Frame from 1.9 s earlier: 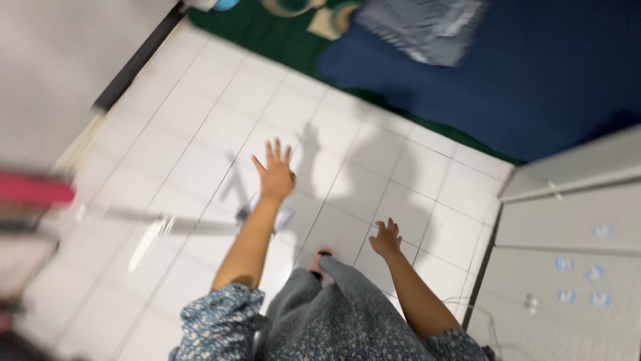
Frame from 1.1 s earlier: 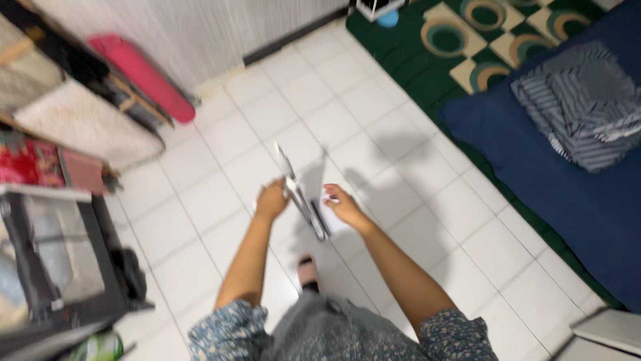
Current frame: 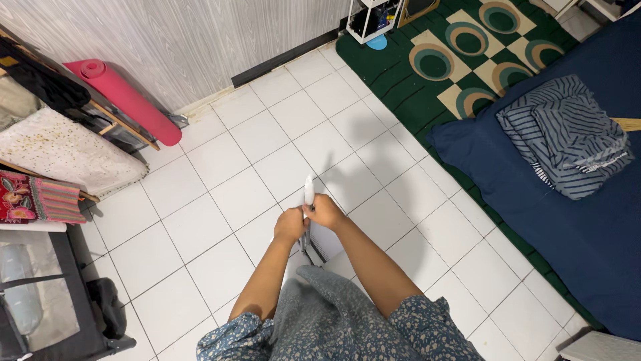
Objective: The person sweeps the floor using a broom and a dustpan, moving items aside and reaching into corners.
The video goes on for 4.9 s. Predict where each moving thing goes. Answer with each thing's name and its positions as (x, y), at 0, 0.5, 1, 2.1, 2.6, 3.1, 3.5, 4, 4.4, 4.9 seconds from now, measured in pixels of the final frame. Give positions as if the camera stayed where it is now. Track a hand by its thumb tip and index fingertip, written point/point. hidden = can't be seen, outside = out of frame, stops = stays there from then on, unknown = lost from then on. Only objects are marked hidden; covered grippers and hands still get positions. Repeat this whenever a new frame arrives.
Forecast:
white long-handled broom: (309, 229) (373, 228) (413, 256) (474, 128) (490, 92) (505, 62) (503, 41) (518, 14) (554, 7) outside
white long-handled dustpan: (320, 247) (321, 242) (331, 239) (380, 134) (379, 132) (370, 133) stops
left hand: (305, 222)/(301, 218) (317, 228)/(305, 239) (330, 238)/(330, 243) (395, 110)/(393, 117) (394, 68)/(392, 80) (390, 71)/(370, 80) (427, 30)/(414, 38) (458, 11)/(447, 17) outside/(501, 2) outside
right hand: (307, 206)/(312, 205) (373, 230)/(370, 229) (415, 271)/(414, 276) (477, 138)/(473, 144) (499, 100)/(497, 104) (515, 67)/(511, 74) (512, 44)/(507, 49) (527, 15)/(523, 20) (562, 2)/(563, 5) outside/(594, 3)

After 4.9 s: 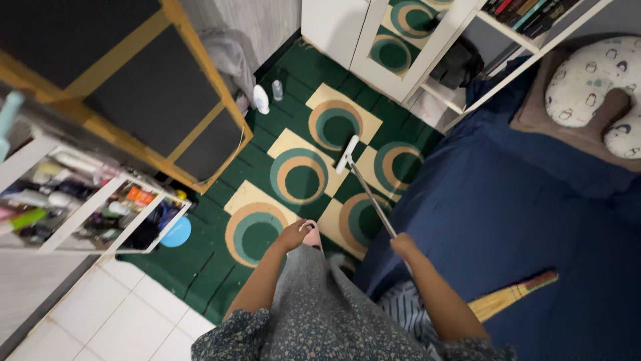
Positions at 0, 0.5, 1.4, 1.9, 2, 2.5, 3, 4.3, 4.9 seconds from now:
white long-handled broom: (378, 208) (437, 133) (330, 144) (368, 64) (358, 82) (322, 144) (372, 97) (268, 192) (310, 67)
left hand: (312, 227)/(307, 217) (306, 157)/(298, 155) (328, 174)/(319, 178) (300, 183)/(288, 188) (304, 188)/(292, 194) (302, 197)/(288, 204) (298, 214)/(285, 222) (280, 254)/(270, 264) (266, 218)/(256, 229)
right hand: (388, 239)/(393, 240) (449, 139)/(450, 143) (355, 131)/(359, 130) (376, 63)/(376, 63) (358, 83)/(363, 82) (346, 125)/(345, 126) (380, 96)/(382, 96) (284, 178)/(283, 172) (316, 53)/(318, 54)

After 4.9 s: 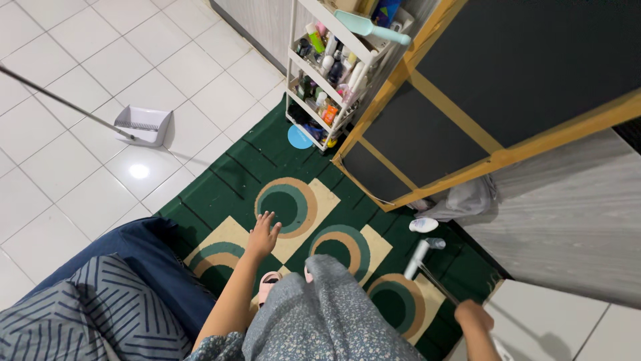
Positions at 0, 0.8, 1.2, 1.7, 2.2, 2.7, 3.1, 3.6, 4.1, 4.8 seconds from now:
white long-handled broom: (448, 295) (272, 196) (301, 295) (255, 213) (295, 333) (198, 188) (279, 260) (226, 191) (272, 186) (369, 252)
left hand: (279, 225)/(272, 213) (226, 253)/(216, 245) (208, 300)/(198, 296) outside outside outside (189, 326)/(180, 321) (142, 284)/(134, 277) (162, 198)/(161, 188) (218, 176)/(219, 167)
right hand: (464, 307)/(465, 308) (297, 226)/(297, 226) (322, 289)/(325, 287) (274, 228)/(276, 224) (312, 319)/(311, 316) (225, 205)/(226, 199) (304, 251)/(306, 249) (236, 203)/(237, 198) (281, 218)/(285, 218) (371, 263)/(374, 268)

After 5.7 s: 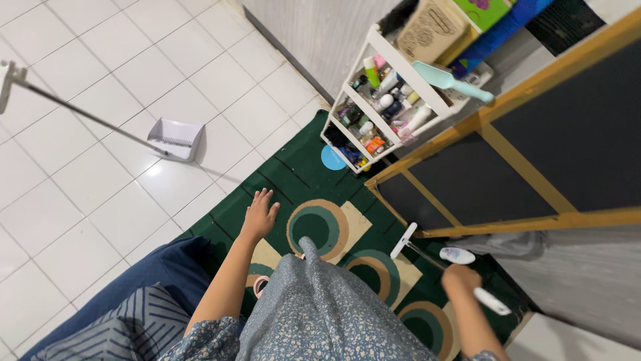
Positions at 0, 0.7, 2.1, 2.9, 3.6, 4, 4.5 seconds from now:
white long-handled broom: (441, 267) (320, 164) (272, 197) (110, 198) outside outside outside
left hand: (278, 205)/(270, 192) (259, 208)/(249, 196) (153, 239)/(147, 231) (29, 224)/(26, 224) outside outside outside
right hand: (455, 270)/(457, 272) (343, 176)/(349, 172) (278, 211)/(283, 209) (117, 189)/(114, 190) outside outside outside

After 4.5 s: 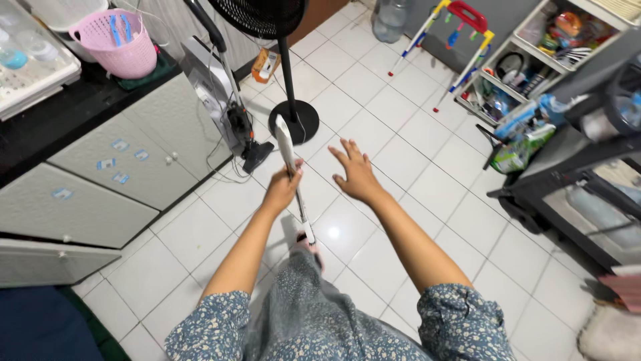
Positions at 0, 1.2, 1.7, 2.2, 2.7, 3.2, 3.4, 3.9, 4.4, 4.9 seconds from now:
white long-handled broom: (298, 196) outside outside outside outside (253, 125) (254, 181) (240, 297) outside outside
left hand: (300, 171)/(300, 163) outside outside outside outside (247, 108)/(257, 124) (276, 161)/(248, 165) (285, 348)/outside outside outside
right hand: (334, 179)/(329, 149) outside outside outside outside (245, 126)/(257, 141) (243, 190)/(244, 194) (239, 302)/(248, 302) outside outside

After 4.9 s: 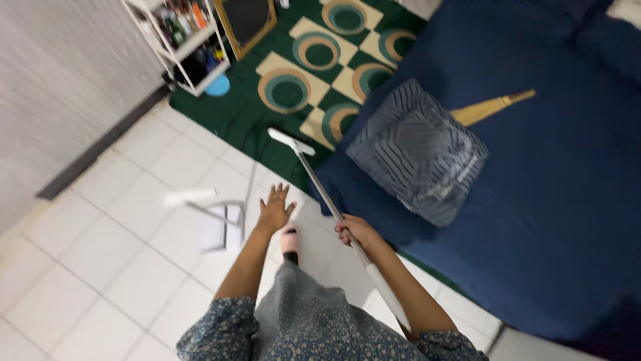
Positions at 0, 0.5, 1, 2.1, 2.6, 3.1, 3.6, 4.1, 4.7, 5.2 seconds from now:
white long-handled broom: (335, 213) (336, 141) (378, 53) outside outside outside outside outside outside outside
left hand: (295, 203)/(286, 186) (283, 130)/(277, 117) (318, 48)/(314, 39) outside outside outside outside outside outside outside
right hand: (339, 226)/(338, 226) (332, 147)/(332, 149) (376, 59)/(376, 61) outside outside outside outside outside outside outside

